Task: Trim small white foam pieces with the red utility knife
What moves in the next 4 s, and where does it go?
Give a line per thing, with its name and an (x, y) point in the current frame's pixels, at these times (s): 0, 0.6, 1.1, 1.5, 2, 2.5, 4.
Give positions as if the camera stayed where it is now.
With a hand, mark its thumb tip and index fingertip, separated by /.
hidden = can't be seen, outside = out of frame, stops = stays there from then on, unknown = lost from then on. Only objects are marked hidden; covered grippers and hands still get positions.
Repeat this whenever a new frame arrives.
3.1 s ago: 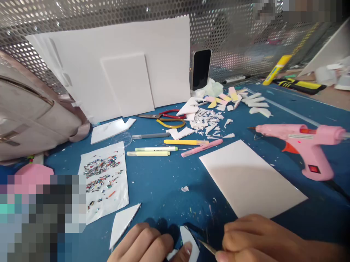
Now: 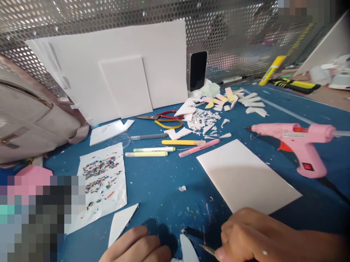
red utility knife: hidden hidden (297, 246) (290, 251) (321, 256) outside outside
crescent-shaped white foam piece: hidden hidden hidden (170, 224) (170, 224) (170, 224) (181, 244)

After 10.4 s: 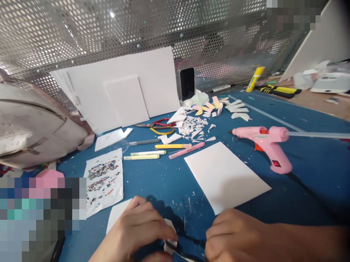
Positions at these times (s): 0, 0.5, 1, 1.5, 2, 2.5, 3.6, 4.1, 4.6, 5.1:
red utility knife: hidden outside outside (265, 257) (262, 229) (281, 238) (197, 235) (221, 229) (222, 231) (238, 220)
crescent-shaped white foam piece: (170, 234) (169, 238) (169, 238) (169, 238) (169, 238) (169, 238) (171, 214) (174, 201) (173, 197) (173, 194)
triangular white foam piece: hidden (118, 217) (118, 217) (118, 217) (118, 217) (118, 217) (113, 241) (139, 235) (148, 251) (158, 258)
left hand: (174, 257)/(180, 242) (171, 156)/(168, 159) (224, 170)/(227, 170) (248, 204)/(253, 219) (176, 143)/(190, 133) (111, 231)/(123, 202) outside/(126, 224) (134, 249)/(155, 225) outside/(142, 243) (148, 244)/(155, 239)

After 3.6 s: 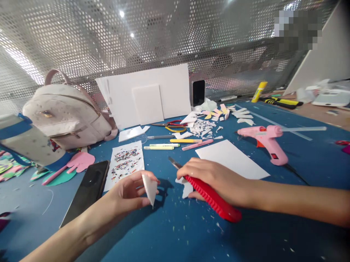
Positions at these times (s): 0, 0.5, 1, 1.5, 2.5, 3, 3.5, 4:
red utility knife: (209, 194) (227, 180) (228, 173) (239, 166) (232, 170) (229, 202) (223, 188) (224, 190)
crescent-shaped white foam piece: (186, 187) (190, 174) (190, 172) stops
triangular white foam piece: (150, 188) (163, 196) (172, 202) (178, 211) (171, 212) (174, 208) (174, 202) (174, 201)
left hand: (155, 199)/(156, 183) (159, 205)/(175, 190) (154, 210)/(167, 197) (169, 204)/(175, 199) (162, 196)/(178, 204) (168, 217)/(178, 215) (166, 213)/(174, 216) (168, 206)/(177, 209)
right hand: (186, 195)/(180, 182) (193, 179)/(185, 170) (190, 170)/(182, 175) (200, 160)/(195, 169) (197, 172)/(190, 173) (204, 205)/(192, 199) (201, 198)/(188, 192) (200, 195)/(189, 193)

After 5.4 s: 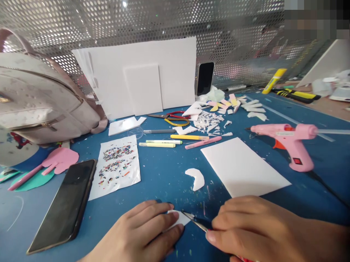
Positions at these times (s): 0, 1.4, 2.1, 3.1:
red utility knife: (232, 253) (252, 254) (275, 246) (289, 241)
triangular white foam piece: (179, 219) (180, 220) (175, 221) (190, 228)
left hand: (174, 241)/(182, 226) (169, 235)/(184, 224) (169, 237)/(177, 210) (185, 247)/(190, 236)
right hand: (228, 254)/(211, 244) (225, 236)/(211, 243) (236, 230)/(220, 234) (235, 220)/(223, 222)

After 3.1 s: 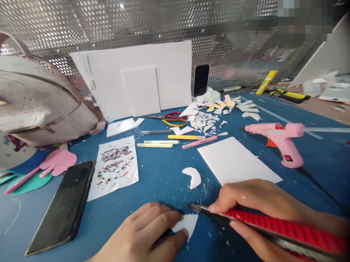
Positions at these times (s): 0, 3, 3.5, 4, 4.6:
red utility knife: (276, 230) outside outside outside (207, 201)
triangular white foam piece: (186, 224) (197, 237) (197, 234) (198, 240) (180, 232)
left hand: (181, 241)/(187, 232) outside/(197, 241) (187, 259)/(197, 239) (183, 253)/(196, 238) (189, 248)/(176, 202)
right hand: (229, 214)/(217, 216) (257, 256)/outside unknown

